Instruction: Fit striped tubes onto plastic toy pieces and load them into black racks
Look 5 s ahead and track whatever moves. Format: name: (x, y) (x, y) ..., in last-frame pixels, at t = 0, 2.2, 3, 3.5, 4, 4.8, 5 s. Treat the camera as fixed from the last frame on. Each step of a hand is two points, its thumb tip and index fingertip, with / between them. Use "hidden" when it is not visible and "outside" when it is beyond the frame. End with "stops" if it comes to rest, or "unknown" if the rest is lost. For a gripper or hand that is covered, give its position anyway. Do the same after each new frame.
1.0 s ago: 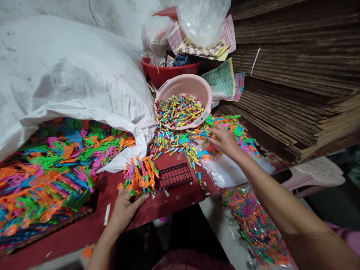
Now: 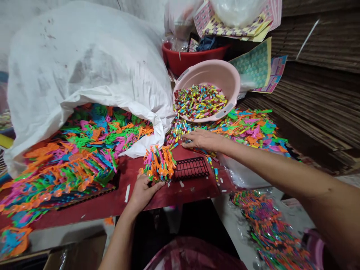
blue and orange toy pieces with striped tubes: (187, 140) (203, 175) (179, 170) (178, 165) (174, 165) hidden hidden
right hand: (193, 144)/(185, 147) (187, 178)/(188, 177) (178, 179)/(181, 186) (178, 179)/(179, 182) (179, 180)/(179, 184) (181, 179)/(179, 176) (179, 180)/(179, 181)

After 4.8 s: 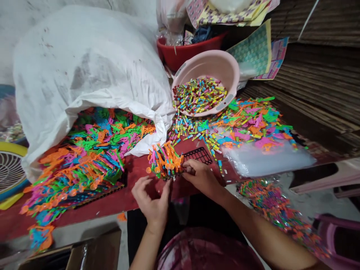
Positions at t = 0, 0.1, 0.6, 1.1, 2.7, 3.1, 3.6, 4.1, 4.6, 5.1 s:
black rack partly filled with colorful toys: (179, 160) (179, 160) (183, 157) (181, 158) hidden hidden (173, 164) (168, 170) (169, 169) (172, 167)
blue and orange toy pieces with striped tubes: hidden hidden hidden hidden (218, 141) (219, 133) (185, 142) (190, 156) (181, 166) (185, 165)
left hand: (167, 181)/(153, 179) (172, 179)/(153, 175) (176, 166)/(175, 158) (177, 167)/(176, 158) unknown
right hand: (185, 173)/(184, 170) (184, 174)/(183, 175) (184, 172)/(189, 177) (184, 173)/(185, 177) (222, 143)/(220, 146) (222, 140)/(222, 142) (185, 155)/(189, 156) (187, 160)/(184, 160) (181, 168)/(178, 167) (181, 168)/(179, 167)

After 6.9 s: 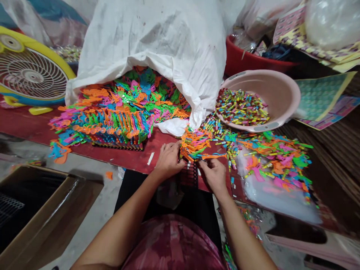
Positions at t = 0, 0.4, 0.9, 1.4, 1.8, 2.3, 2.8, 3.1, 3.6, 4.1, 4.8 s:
blue and orange toy pieces with striped tubes: (211, 156) (210, 161) (202, 158) (201, 158) (201, 156) hidden hidden hidden hidden hidden hidden
pink and green toy pieces with striped tubes: hidden hidden hidden hidden hidden hidden (259, 165) (259, 165) (251, 165) (248, 167) (233, 174)
left hand: (182, 159)/(182, 148) (182, 160)/(182, 149) (183, 160)/(182, 150) (184, 161)/(182, 148) (184, 162)/(182, 149) (185, 158)/(183, 142) (185, 157)/(174, 139) (193, 158)/(167, 139) (188, 166)/(170, 146) (190, 182)/(190, 172) (217, 183)/(213, 194)
right hand: (200, 160)/(201, 163) (202, 162)/(200, 161) (199, 160)/(198, 163) (200, 159)/(200, 164) (198, 158)/(196, 159) (216, 165)/(214, 161) (267, 176)/(267, 172) (261, 172)/(260, 167) (249, 172)/(250, 163) (242, 172)/(246, 169) (230, 191)/(224, 181)

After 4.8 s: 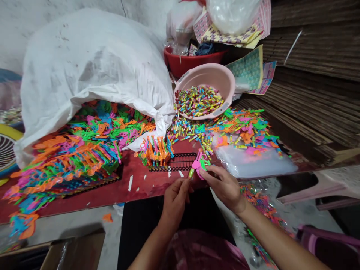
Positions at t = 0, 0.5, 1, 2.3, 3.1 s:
pink and green toy pieces with striped tubes: (199, 164) (193, 166) (192, 155) (171, 159) (175, 157)
left hand: (189, 180)/(193, 190) (185, 182)/(192, 196) (164, 175)/(169, 177) (160, 173)/(152, 164) (162, 174)/(154, 169)
right hand: (209, 180)/(200, 174) (192, 184)/(186, 184) (186, 170)/(191, 170) (175, 167)/(181, 173) (177, 168)/(176, 169)

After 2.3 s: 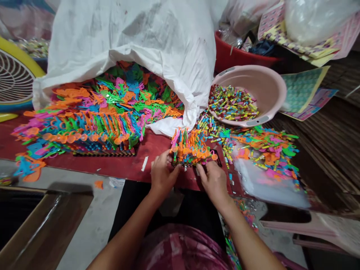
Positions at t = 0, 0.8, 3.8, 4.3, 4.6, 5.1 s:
pink and green toy pieces with striped tubes: (201, 155) (198, 155) hidden (187, 153) (188, 152) (186, 159)
blue and orange toy pieces with striped tubes: hidden hidden (215, 158) (208, 140) (206, 142) (206, 165)
right hand: (200, 164)/(202, 172) (197, 165)/(195, 165) (219, 159)/(215, 160) (206, 147)/(208, 148) (205, 150)/(208, 153) (207, 168)/(204, 167)

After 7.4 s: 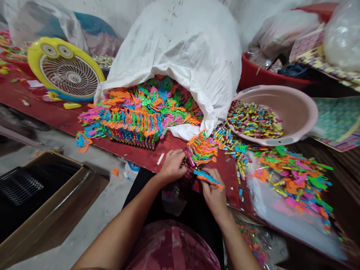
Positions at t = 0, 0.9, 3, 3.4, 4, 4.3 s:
black rack partly filled with colorful toys: (195, 160) (194, 162) hidden (196, 153) (189, 161) (188, 156)
blue and orange toy pieces with striped tubes: (208, 178) (206, 169) hidden hidden hidden hidden

